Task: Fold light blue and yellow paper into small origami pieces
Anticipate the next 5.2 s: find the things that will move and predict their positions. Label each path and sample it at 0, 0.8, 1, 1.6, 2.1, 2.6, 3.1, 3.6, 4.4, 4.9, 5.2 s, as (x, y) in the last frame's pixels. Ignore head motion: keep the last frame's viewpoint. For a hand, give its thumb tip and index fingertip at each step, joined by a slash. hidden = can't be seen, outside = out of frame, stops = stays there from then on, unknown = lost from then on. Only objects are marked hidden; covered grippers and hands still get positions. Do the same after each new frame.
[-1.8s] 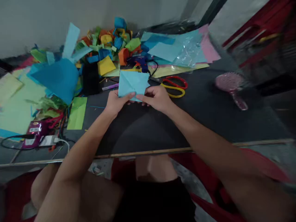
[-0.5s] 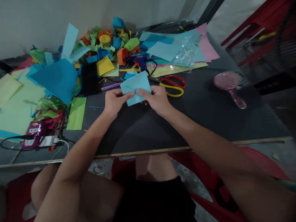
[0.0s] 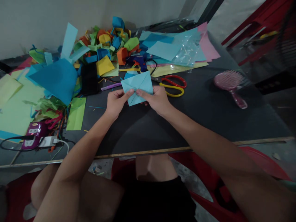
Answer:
left hand: (134, 90)/(130, 98) (137, 94)/(131, 99) (137, 94)/(127, 99) (133, 89)/(127, 99) (133, 87)/(128, 100) (130, 86)/(128, 96) (137, 94)/(133, 100) (139, 96)/(136, 101) (139, 101)/(133, 105) (138, 99)/(132, 103) (135, 93)/(131, 99)
right hand: (135, 90)/(142, 98) (136, 88)/(143, 97) (134, 92)/(142, 98) (133, 94)/(140, 98) (134, 91)/(140, 97) (134, 92)/(141, 96) (136, 90)/(143, 95) (137, 88)/(144, 94) (135, 90)/(141, 95) (137, 88)/(141, 93) (138, 88)/(140, 92)

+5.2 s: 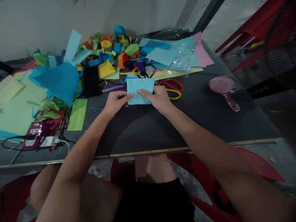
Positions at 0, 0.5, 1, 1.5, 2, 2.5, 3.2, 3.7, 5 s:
light blue folded origami paper: (140, 91) (129, 83) (130, 82) (132, 83) (130, 82) (129, 81) (127, 80) (128, 76) (127, 75)
left hand: (136, 95)/(132, 100) (126, 84)/(123, 92) (125, 84)/(124, 91) (134, 94)/(128, 90) (126, 88)/(123, 94) (126, 86)/(123, 91) (129, 88)/(124, 92) (132, 92)/(126, 94) (133, 91)/(128, 98)

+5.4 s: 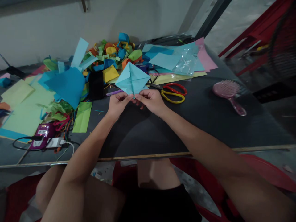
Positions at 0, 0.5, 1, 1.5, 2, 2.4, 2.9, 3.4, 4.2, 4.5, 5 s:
light blue folded origami paper: (132, 80) (129, 83) (133, 84) (134, 81) (134, 81) (133, 90) (135, 90) (134, 92) (135, 92) (136, 90) (130, 86)
left hand: (136, 94)/(132, 101) (132, 92)/(128, 100) (132, 90)/(129, 102) (135, 94)/(131, 101) (124, 87)/(122, 95) (126, 89)/(123, 97) (134, 95)/(130, 100) (135, 97)/(131, 98) (137, 100)/(134, 102) (138, 102)/(135, 102) (134, 96)/(131, 98)

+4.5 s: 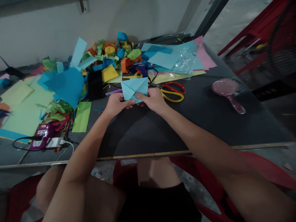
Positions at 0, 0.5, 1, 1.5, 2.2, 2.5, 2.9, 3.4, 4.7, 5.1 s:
light blue folded origami paper: (135, 89) (129, 85) (127, 81) (126, 80) (123, 83) (123, 85) (123, 84) (125, 86) (129, 84) (129, 85)
left hand: (137, 102)/(134, 101) (133, 95)/(130, 98) (132, 92)/(127, 95) (131, 91)/(127, 94) (131, 93)/(124, 95) (129, 89)/(124, 93) (130, 93)/(123, 91) (130, 94)/(123, 90) (127, 97)/(127, 99) (130, 100)/(129, 100)
right hand: (133, 94)/(136, 100) (133, 94)/(134, 98) (137, 90)/(135, 95) (138, 88)/(137, 95) (135, 91)/(137, 91) (135, 93)/(138, 93) (135, 90)/(138, 95) (135, 90)/(141, 96) (137, 88)/(140, 94) (139, 88)/(139, 96)

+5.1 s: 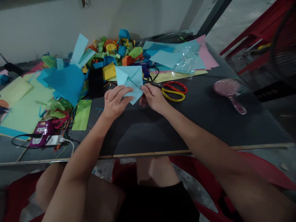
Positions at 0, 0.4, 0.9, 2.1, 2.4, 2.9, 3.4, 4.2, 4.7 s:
light blue folded origami paper: (130, 83) (134, 76) (135, 71) (145, 76) (146, 75) (142, 78) (147, 74) (137, 81) (136, 82)
left hand: (131, 98)/(130, 99) (126, 94)/(126, 94) (130, 98)/(127, 88) (132, 98)/(136, 95) (134, 99)/(137, 96) (139, 101)/(133, 97) (134, 94)/(133, 86) (136, 89)/(133, 94) (137, 90)/(133, 93)
right hand: (140, 86)/(141, 94) (144, 86)/(143, 97) (141, 89)/(141, 100) (156, 77)/(160, 92) (156, 76)/(158, 92) (152, 80)/(159, 96) (154, 79)/(149, 94) (143, 86)/(147, 102) (141, 87)/(145, 102)

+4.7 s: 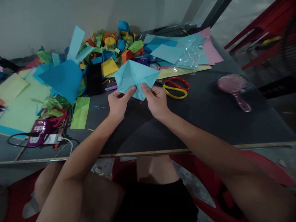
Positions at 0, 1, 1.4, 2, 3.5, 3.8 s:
light blue folded origami paper: (136, 78) (140, 77) (140, 78) (139, 78) (143, 77) (144, 77)
left hand: (136, 86)/(133, 90) (133, 85)/(129, 93) (133, 85)/(129, 93) (132, 86)/(128, 94) (123, 81)/(130, 93) (117, 79)/(127, 87)
right hand: (141, 83)/(146, 100) (139, 83)/(145, 95) (139, 83)/(144, 94) (137, 85)/(143, 96) (141, 83)/(143, 89) (141, 83)/(143, 89)

